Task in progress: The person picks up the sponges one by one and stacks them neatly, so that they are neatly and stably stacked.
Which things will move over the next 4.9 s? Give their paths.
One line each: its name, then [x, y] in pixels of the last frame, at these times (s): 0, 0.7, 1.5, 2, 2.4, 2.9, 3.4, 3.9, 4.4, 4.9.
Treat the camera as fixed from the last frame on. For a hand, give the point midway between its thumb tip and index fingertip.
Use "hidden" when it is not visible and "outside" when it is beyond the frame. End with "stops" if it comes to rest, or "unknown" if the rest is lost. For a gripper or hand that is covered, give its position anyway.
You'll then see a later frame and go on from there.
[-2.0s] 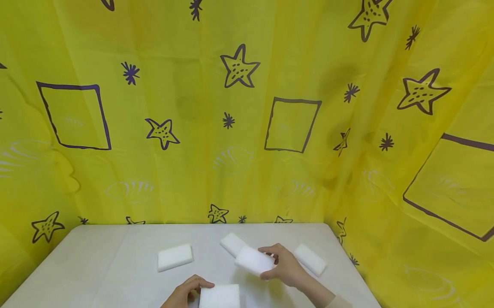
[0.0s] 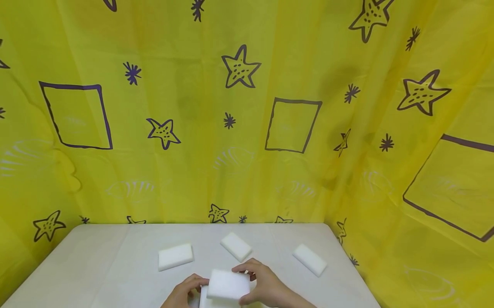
white rectangular sponge: [229, 285] [223, 289] stops
right hand: [239, 290] [232, 292] [231, 296] [231, 295] [231, 296] [230, 296] [232, 295] [260, 273] [307, 251] [323, 256]

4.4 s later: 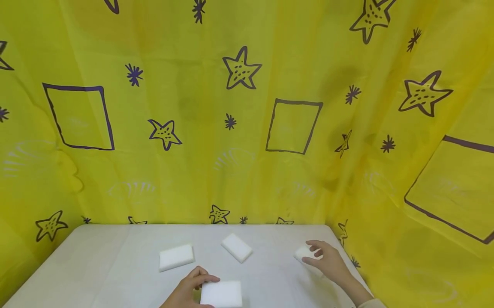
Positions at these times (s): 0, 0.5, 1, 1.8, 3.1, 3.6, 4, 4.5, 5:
white rectangular sponge: [306, 254] [306, 254] [311, 260] [310, 260] [310, 262] [308, 263] [303, 264] [296, 262] [287, 263]
right hand: [308, 253] [324, 258] [321, 263] [317, 266] [318, 267] [315, 269] [310, 268] [302, 267] [294, 267]

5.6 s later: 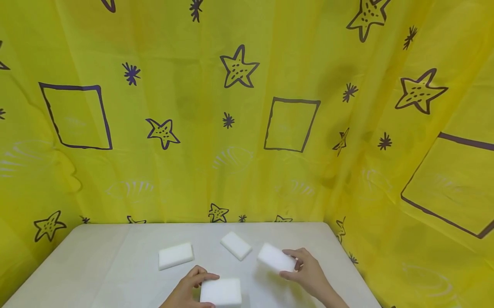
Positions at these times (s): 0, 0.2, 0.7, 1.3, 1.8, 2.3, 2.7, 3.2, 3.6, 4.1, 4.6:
white rectangular sponge: [276, 259] [274, 260] [265, 263] [254, 266] [241, 271] [232, 277] [228, 281] [225, 285] [223, 288] stops
right hand: [284, 265] [283, 266] [273, 268] [261, 270] [250, 274] [241, 279] [237, 283] [234, 287] [233, 289] stops

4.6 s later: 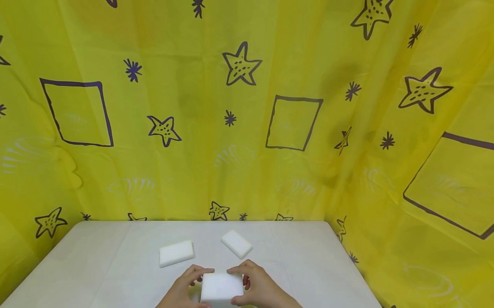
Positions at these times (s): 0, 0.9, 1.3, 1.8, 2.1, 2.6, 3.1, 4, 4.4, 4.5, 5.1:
right hand: [232, 289] [234, 288] [234, 288] [236, 278] [243, 256] [249, 242] [245, 246] [244, 249] stops

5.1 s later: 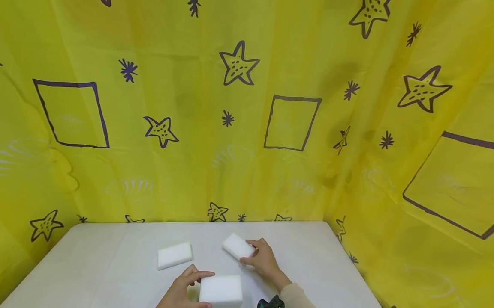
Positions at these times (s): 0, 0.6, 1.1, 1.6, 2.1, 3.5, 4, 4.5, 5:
white rectangular sponge: [239, 248] [241, 251] [241, 253] [242, 254] [243, 256] [234, 262] [229, 269] [225, 276] [223, 285]
right hand: [246, 252] [249, 256] [248, 258] [250, 259] [251, 261] [245, 266] [241, 271] [237, 278] [234, 285]

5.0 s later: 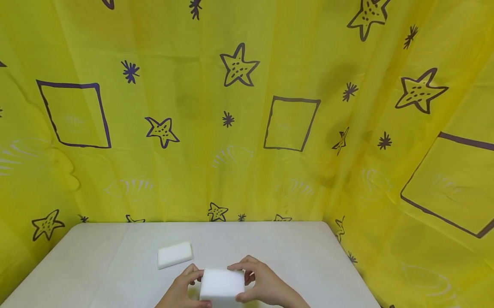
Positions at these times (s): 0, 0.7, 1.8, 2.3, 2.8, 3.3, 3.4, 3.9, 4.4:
left hand: [215, 290] [215, 289] [214, 289] [215, 290] [215, 290] [199, 273] [193, 267] [175, 252] [172, 256]

